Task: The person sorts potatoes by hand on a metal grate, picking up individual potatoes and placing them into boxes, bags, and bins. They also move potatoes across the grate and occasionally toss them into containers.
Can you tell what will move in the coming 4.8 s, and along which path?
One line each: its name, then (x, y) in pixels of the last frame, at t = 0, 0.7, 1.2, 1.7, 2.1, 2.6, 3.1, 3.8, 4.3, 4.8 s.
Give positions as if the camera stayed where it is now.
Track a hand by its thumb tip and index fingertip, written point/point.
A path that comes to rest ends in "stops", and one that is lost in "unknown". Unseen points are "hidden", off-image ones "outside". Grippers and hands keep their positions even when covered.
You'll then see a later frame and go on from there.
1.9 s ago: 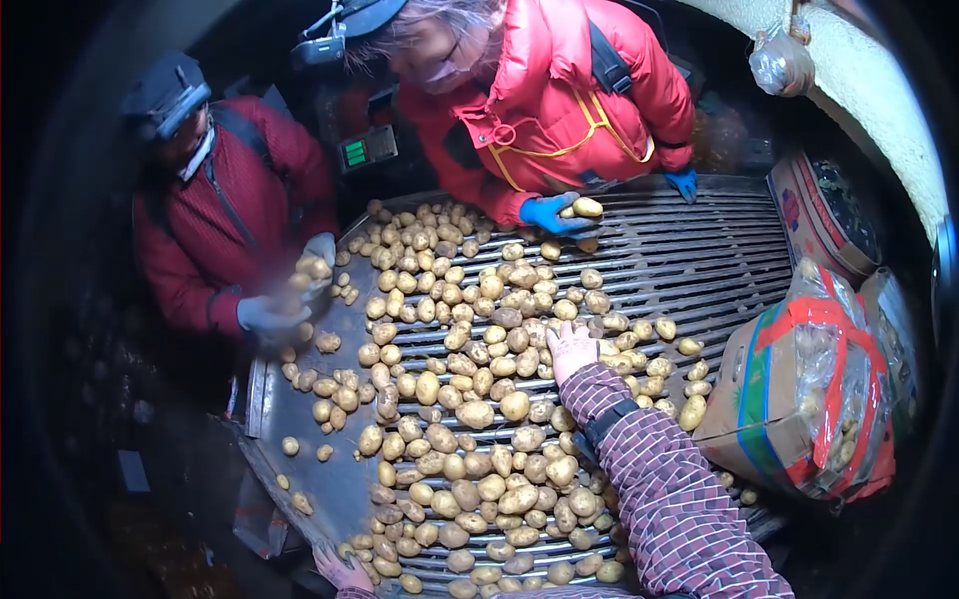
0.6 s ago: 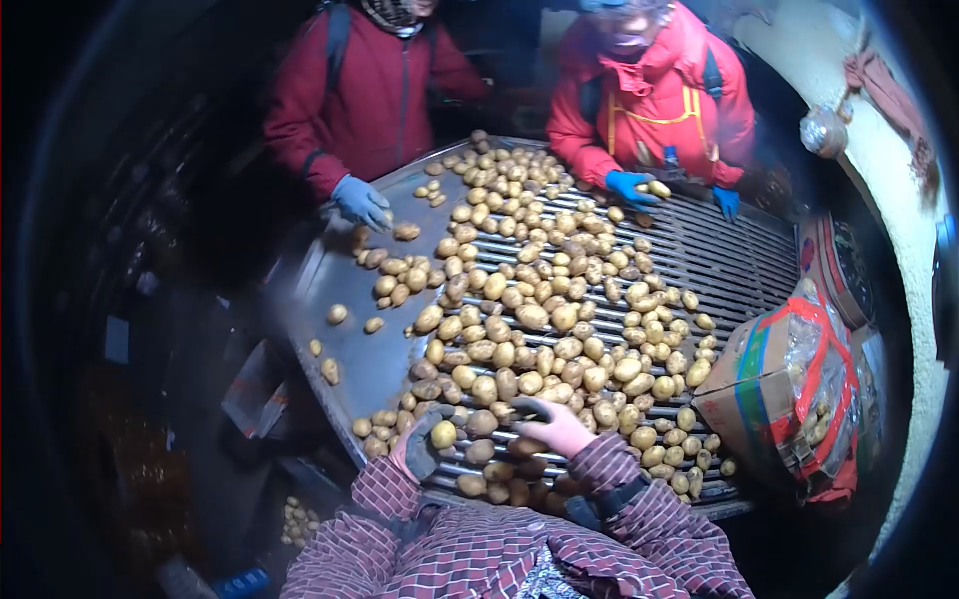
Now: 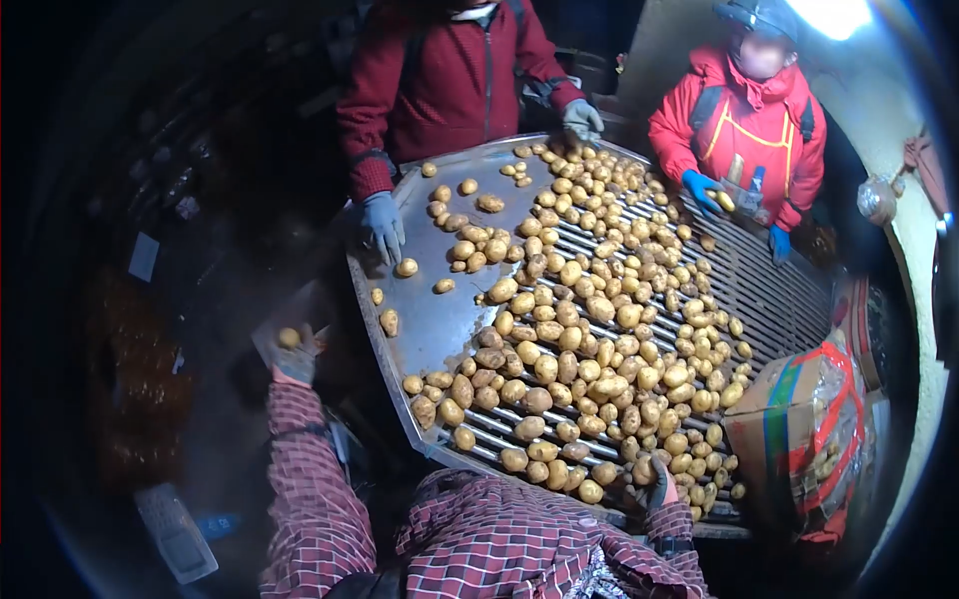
handful of yellow potatoes: (643, 470) (634, 487) (646, 431) (656, 456) (676, 568) hidden hidden hidden hidden hidden
pair of large potatoes: hidden hidden hidden hidden hidden hidden (697, 430) (742, 387) (703, 414) (657, 440)
left hand: (285, 334)/(295, 327) (503, 301)/(508, 275) (602, 331)/(617, 307) (645, 429)/(655, 407) (662, 408)/(681, 384) (604, 426)/(614, 414) (541, 423)/(556, 409) (561, 407)/(574, 389) (623, 371)/(633, 360) (646, 416)/(642, 418)
right hand: (656, 457)/(639, 456) (632, 478)/(629, 468) (654, 422)/(640, 405) (673, 455)/(644, 448) (691, 581)/(683, 561) (701, 522)/(707, 516) (703, 431)/(700, 420) (753, 376)/(749, 367) (645, 441)/(642, 443) (669, 432)/(673, 420)

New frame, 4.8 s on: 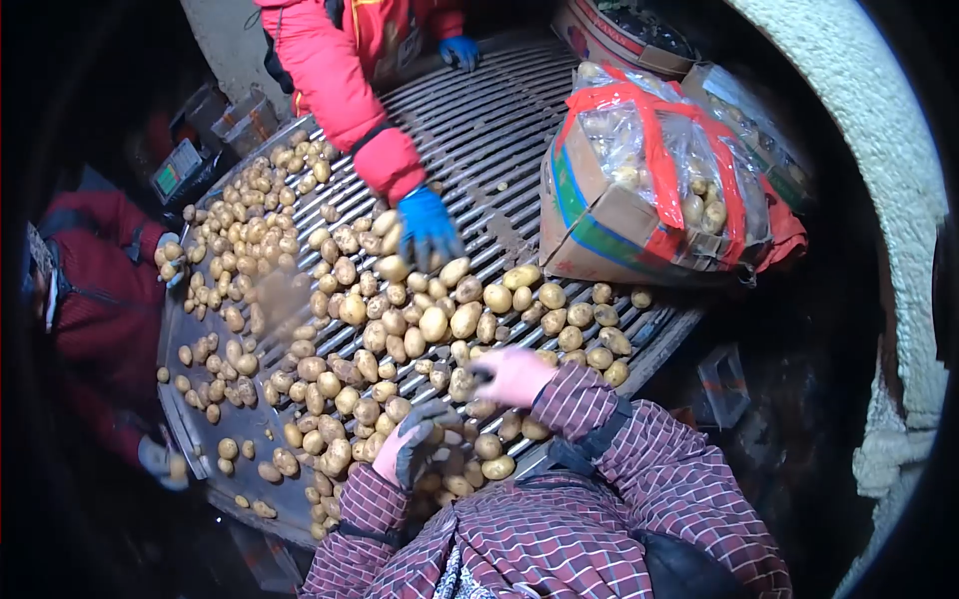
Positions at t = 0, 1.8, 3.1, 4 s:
tan potato: hidden hidden (538, 403) (558, 416)
left hand: (427, 421)/(440, 405) (295, 471)/(302, 463) (354, 435)/(333, 402) (458, 476)/(447, 454)
right hand: (479, 387)/(477, 361) (665, 399)/(656, 386) (532, 430)/(534, 417) (554, 424)/(552, 402)

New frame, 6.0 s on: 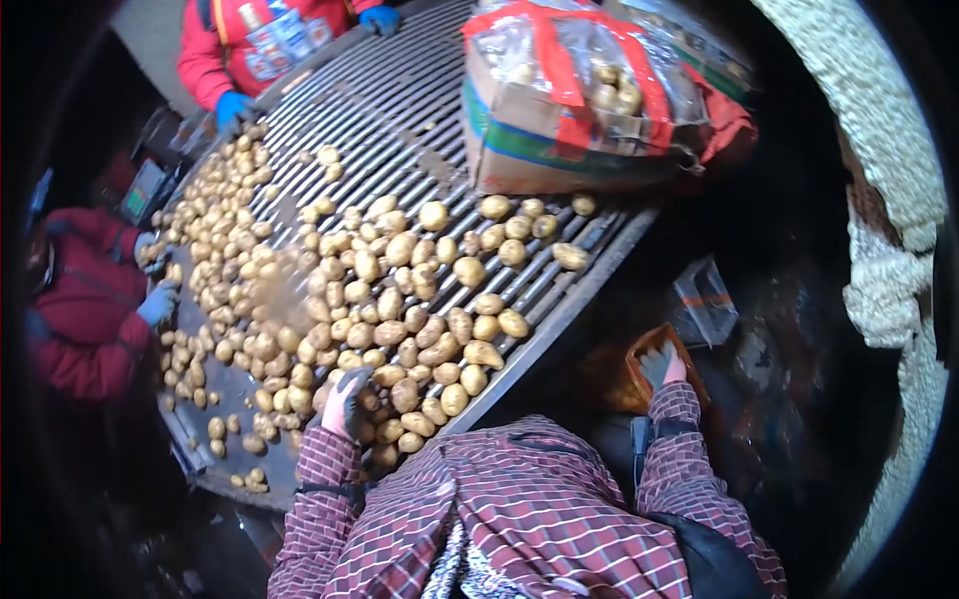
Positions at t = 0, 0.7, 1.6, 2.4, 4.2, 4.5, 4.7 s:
handful of brown potatoes: hidden (363, 430) (329, 420) (355, 448) (308, 537) (243, 561) hidden
left hand: (363, 384)/(369, 373) (357, 415)/(366, 405) (309, 407)/(326, 388) (327, 436)/(346, 424) (293, 541)/(292, 525) (247, 562)/(245, 552) (239, 497)/(236, 494)
right hand: (648, 349)/(646, 342) (429, 376)/(419, 343) (428, 319)/(410, 287) (444, 380)/(417, 362) (320, 470)/(311, 467) (352, 387)/(352, 384) (395, 306)/(391, 280)

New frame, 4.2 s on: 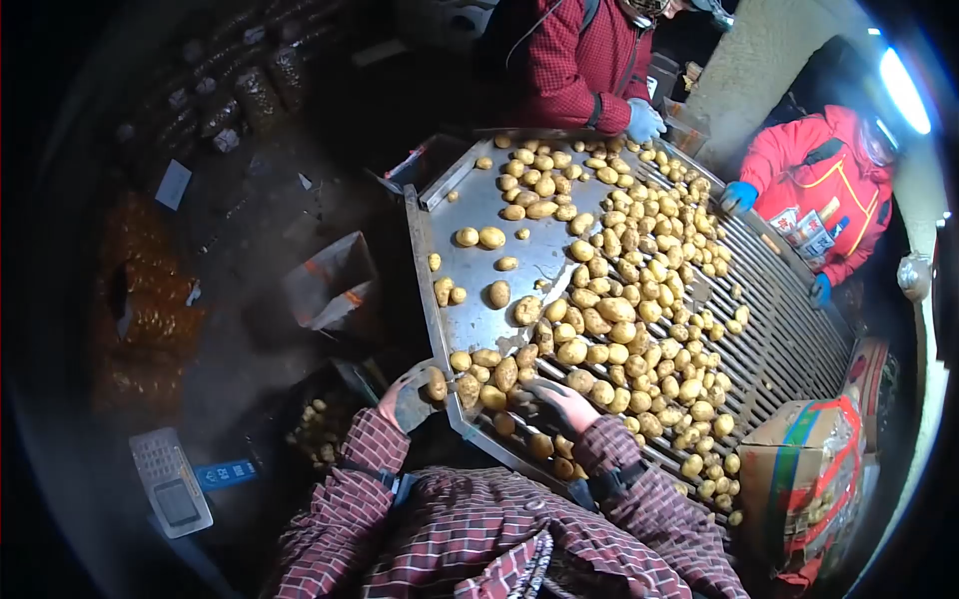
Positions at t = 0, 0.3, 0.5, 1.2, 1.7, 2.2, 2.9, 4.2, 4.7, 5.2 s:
handful of brown potatoes: (435, 385) (334, 267) hidden hidden hidden hidden hidden hidden hidden hidden
left hand: (425, 368)/(439, 362) (337, 275)/(346, 270) (445, 285)/(437, 273) (574, 325)/(585, 302) (553, 326)/(556, 302) (548, 320)/(556, 296) (587, 427)/(614, 406) (620, 389)/(640, 364) (612, 353)/(631, 320) (558, 441)/(592, 413)
right hand: (539, 404)/(529, 388) (627, 423)/(617, 414) (683, 434)/(696, 422) (595, 405)/(608, 366) (693, 390)/(712, 380) (736, 508)/(734, 519) (710, 473)/(722, 461) (665, 459)/(685, 431) (664, 436)/(656, 429) (591, 444)/(606, 401)

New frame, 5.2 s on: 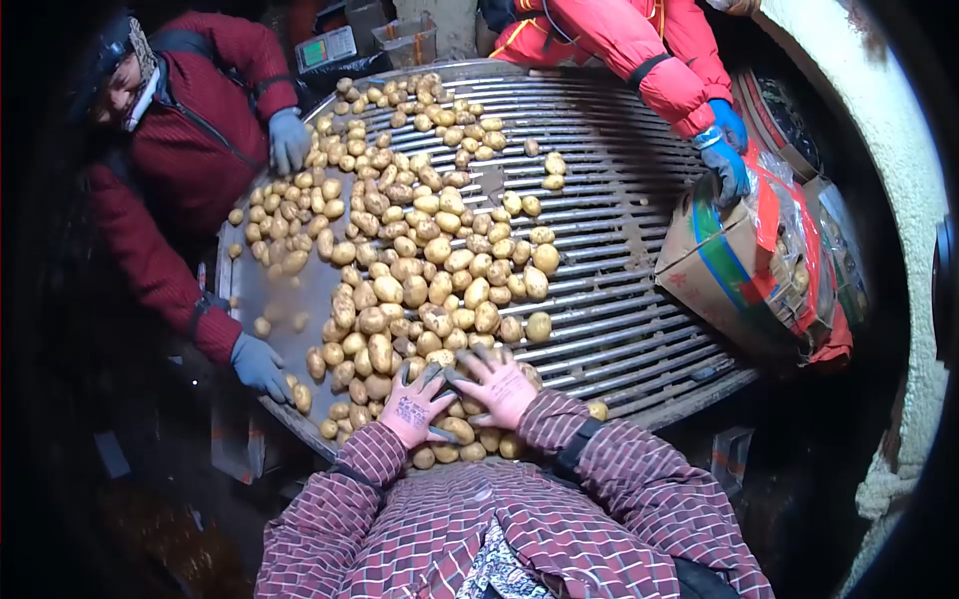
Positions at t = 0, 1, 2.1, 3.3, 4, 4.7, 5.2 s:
large yellow potato: (538, 326) (537, 291) (604, 362) hidden hidden hidden hidden
left hand: (447, 438)/(454, 392) (400, 303)/(391, 268) (446, 321)/(494, 333) (583, 413)/(599, 384) (481, 396)/(482, 365) (632, 430)/(662, 407) (606, 388)/(613, 366)
right hand: (478, 419)/(450, 377) (532, 302)/(543, 277) (584, 374)/(594, 344) (679, 514)/(671, 510) (649, 414)/(680, 414) (668, 505)/(667, 500) (652, 483)/(658, 477)

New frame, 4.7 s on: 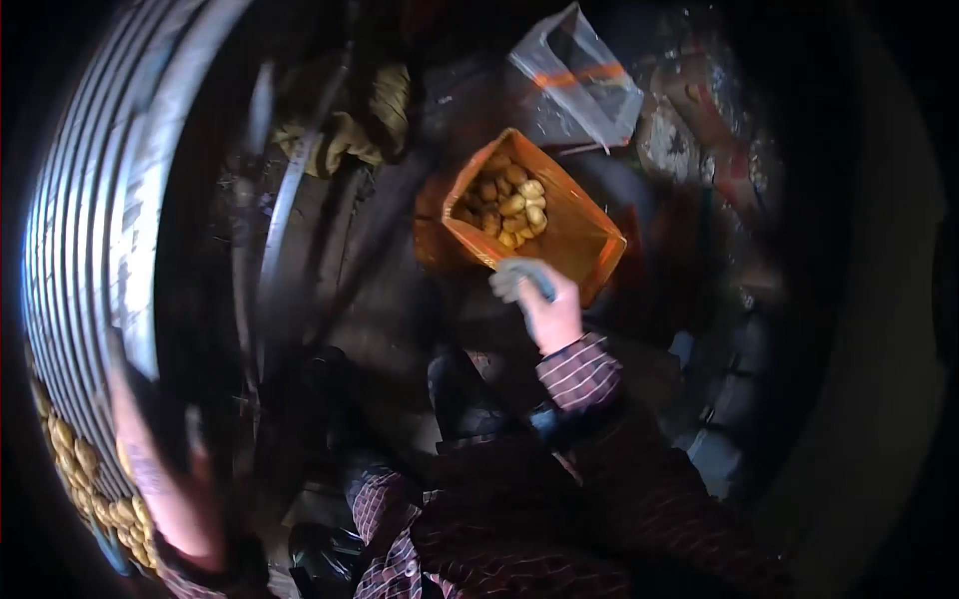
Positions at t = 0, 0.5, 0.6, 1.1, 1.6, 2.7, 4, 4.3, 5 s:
handful of pale potatoes: hidden hidden hidden hidden hidden hidden hidden (539, 219) (523, 199)
left hand: (170, 414)/(116, 344) (109, 403)/(81, 374) (103, 401)/(77, 375) (104, 388)/(79, 363) (100, 396)/(78, 371) (116, 393)/(86, 364) (113, 385)/(95, 356) (101, 411)/(81, 380) (111, 451)/(98, 416)
right hand: (513, 280)/(501, 269) (503, 190)/(505, 172) (497, 189)/(498, 173) (482, 204)/(485, 196) (466, 248)/(465, 228) (500, 243)/(503, 230) (510, 320)/(488, 320) (547, 225)/(551, 214) (527, 212)/(529, 198)

